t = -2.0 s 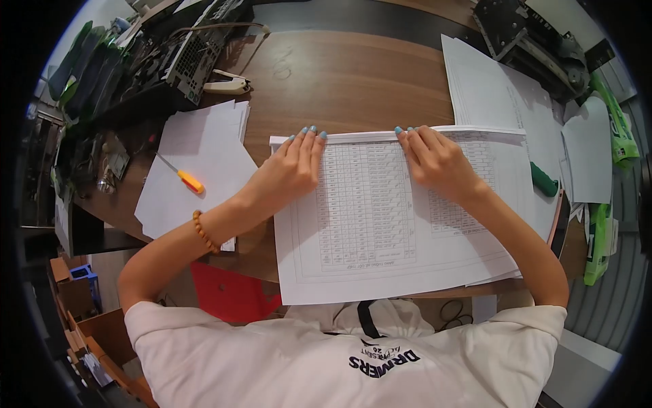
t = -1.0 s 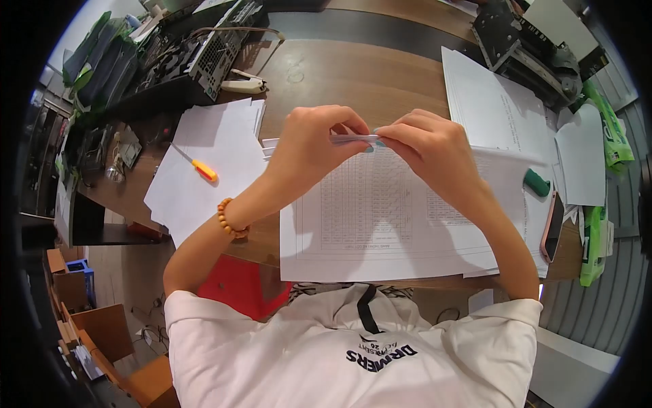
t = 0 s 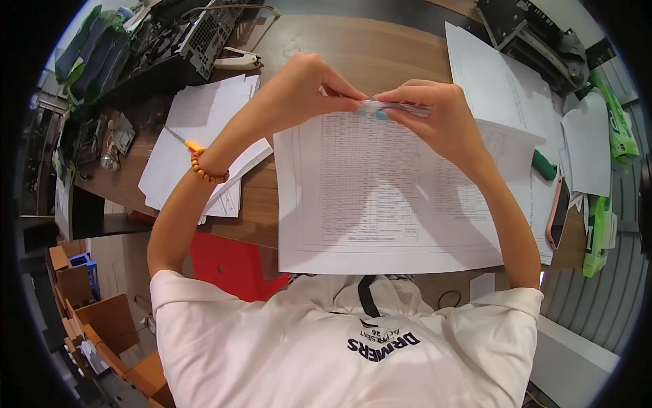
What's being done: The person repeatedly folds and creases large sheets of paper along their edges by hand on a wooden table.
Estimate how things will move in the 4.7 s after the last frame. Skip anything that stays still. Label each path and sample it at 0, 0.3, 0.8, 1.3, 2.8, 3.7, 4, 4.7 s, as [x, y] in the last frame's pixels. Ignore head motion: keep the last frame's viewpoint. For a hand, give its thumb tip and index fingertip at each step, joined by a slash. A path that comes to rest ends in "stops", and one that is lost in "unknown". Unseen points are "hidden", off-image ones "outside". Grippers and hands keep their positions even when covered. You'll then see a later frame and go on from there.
large white printed sheet with folded edge: [402, 189] [406, 191] [406, 194] [420, 195] [406, 193] [433, 215] [419, 193] [426, 202]
left hand: [350, 110]/[363, 100] [351, 119]/[358, 107] [364, 119]/[365, 106] [318, 115]/[317, 111] [319, 97]/[317, 93] [425, 122]/[424, 123] [405, 108]/[403, 107] [407, 116]/[407, 114]
right hand: [383, 114]/[379, 102] [392, 119]/[387, 108] [388, 124]/[386, 116] [408, 126]/[406, 124] [467, 137]/[460, 130] [530, 199]/[530, 189] [553, 229]/[558, 221] [553, 235]/[586, 231]

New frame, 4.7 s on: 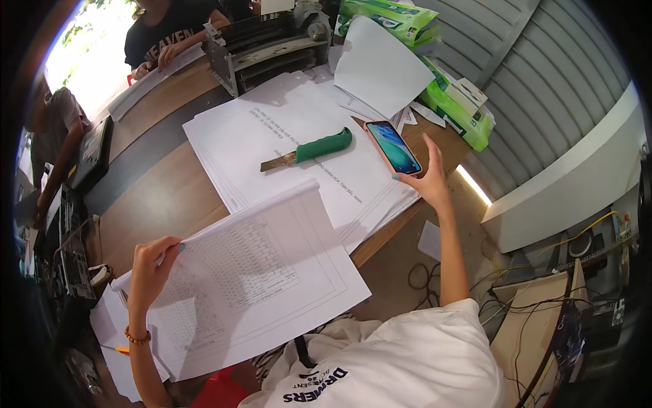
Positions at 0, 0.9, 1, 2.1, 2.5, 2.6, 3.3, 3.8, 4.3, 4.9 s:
large white printed sheet with folded edge: [242, 283] [97, 191] [133, 237] [195, 245] [200, 243] [196, 247] [194, 250] [198, 252] stops
left hand: [177, 248]/[177, 246] [58, 286]/[52, 263] [129, 331]/[129, 321] [218, 301]/[217, 291] [208, 299]/[209, 292] [205, 296]/[208, 289] [205, 292]/[205, 290] [196, 289]/[189, 282] [223, 281]/[219, 276] [222, 283]/[227, 269]
right hand: [398, 174]/[425, 134] [135, 228]/[118, 215] [205, 267]/[185, 271] [248, 283]/[233, 280] [240, 278]/[232, 276] [233, 276]/[229, 273] [231, 272]/[233, 268] [230, 273]/[233, 262] [244, 279]/[245, 258] [249, 255]/[258, 245]

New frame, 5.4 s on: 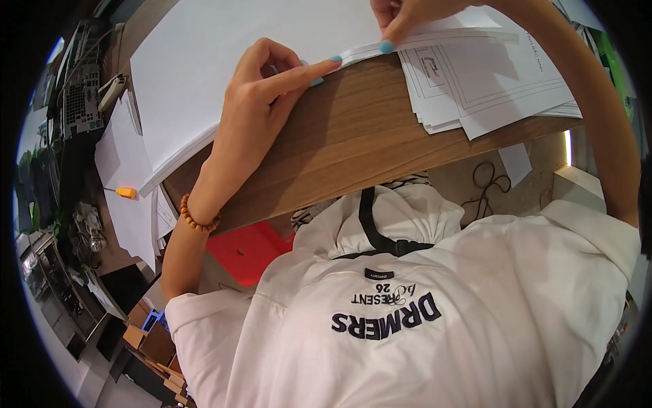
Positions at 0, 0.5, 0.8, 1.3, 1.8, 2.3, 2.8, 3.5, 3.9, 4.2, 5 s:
large white printed sheet with folded edge: [290, 22] [307, 3] [316, 2] [312, 9] [340, 8] outside outside outside [357, 13] [328, 15] [300, 24]
left hand: [303, 83]/[336, 67] [321, 67]/[337, 53] [353, 56]/[341, 47] [345, 75]/[348, 69] [397, 79]/[409, 63] [399, 61]/[400, 54] [397, 56]/[384, 55] [396, 54]/[439, 45] [393, 62]/[442, 56] [371, 68]/[417, 57] [313, 91]/[308, 77]
right hand: [392, 47]/[407, 29] [401, 34]/[404, 21] [424, 42]/[425, 25] [451, 57]/[446, 44] [480, 81]/[478, 63] [497, 54]/[493, 47] [492, 53]/[494, 51] [495, 53]/[504, 40] [484, 85]/[470, 39] [464, 96]/[459, 45] [474, 87]/[441, 53]

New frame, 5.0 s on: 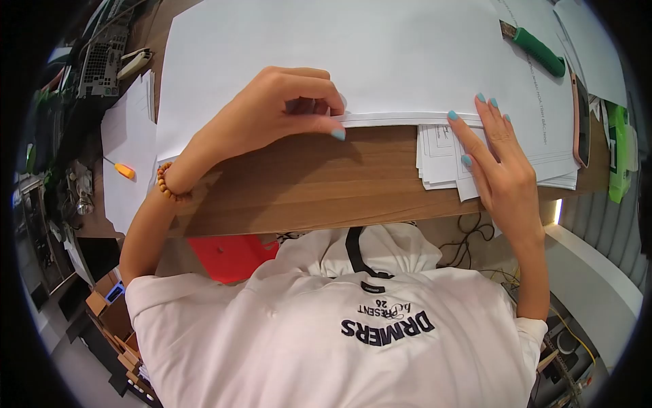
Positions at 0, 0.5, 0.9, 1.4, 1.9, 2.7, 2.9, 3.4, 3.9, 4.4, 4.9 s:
large white printed sheet with folded edge: [336, 59] [339, 57] [327, 20] outside [399, 49] [387, 43] [393, 30] [419, 5] [388, 17] [468, 42] [390, 54]
left hand: [332, 128]/[330, 114] [335, 112]/[324, 106] [357, 121]/[362, 91] [390, 81]/[420, 37] [411, 132]/[485, 83] [376, 239]/[415, 212] [386, 194]/[395, 133] [246, 55]/[237, 19] [328, 73]/[351, 15] [391, 59]/[373, 24] [307, 124]/[292, 56]
right hand: [477, 152]/[456, 117] [413, 144]/[397, 109] [422, 124]/[407, 91] [451, 96]/[454, 60] [542, 164]/[575, 175] [578, 234]/[607, 240] [584, 230]/[613, 223] [612, 215]/[623, 216] [627, 194]/[631, 191] unknown

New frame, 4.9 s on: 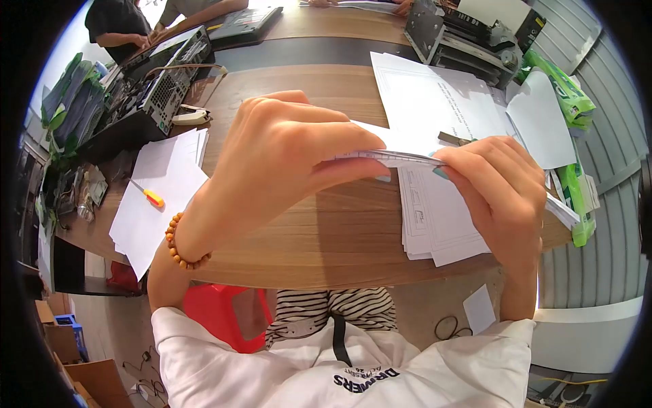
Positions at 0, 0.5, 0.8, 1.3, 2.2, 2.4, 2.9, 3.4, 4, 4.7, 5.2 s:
large white printed sheet with folded edge: [402, 151] [412, 163] [429, 167] [411, 180] [398, 200] [406, 202] [418, 194] [409, 205] [429, 198] [444, 190] [401, 151]
left hand: [366, 178]/[371, 147] [320, 181]/[323, 160] [274, 148]/[262, 108] [359, 211]/[357, 203] [379, 260]/[393, 231] [388, 266]/[389, 260] [388, 225]/[385, 223] [377, 236]/[372, 228] [428, 249]/[442, 240] [430, 206]/[400, 189] [301, 102]/[256, 119]
right hand: [446, 169]/[450, 157] [463, 176]/[466, 170] [469, 175]/[469, 168] [457, 215]/[457, 205] [457, 269]/[457, 254] [455, 270]/[460, 264] [468, 249]/[467, 247] [463, 248]/[469, 243] [474, 242]/[484, 239] [501, 220]/[503, 211] [530, 186]/[529, 179]

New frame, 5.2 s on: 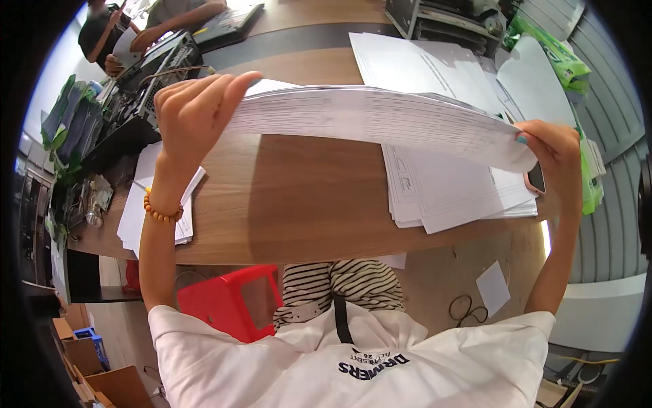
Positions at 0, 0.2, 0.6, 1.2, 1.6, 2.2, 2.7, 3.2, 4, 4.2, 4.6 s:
large white printed sheet with folded edge: [362, 112] [348, 115] [322, 93] [193, 18] [301, 124] [304, 203] [303, 200] [326, 198] [352, 195] [356, 192] [365, 193]
left hand: [261, 81]/[225, 103] [233, 91]/[209, 106] [147, 112]/[136, 131] unknown
right hand: [517, 140]/[515, 132] [511, 142]/[510, 133] [518, 139]/[535, 133] outside [335, 104]/[335, 107] [339, 131]/[336, 128] [340, 129]/[342, 123] [396, 125]/[393, 118] [417, 120]/[412, 115] [433, 119]/[429, 114] [446, 121]/[446, 117]

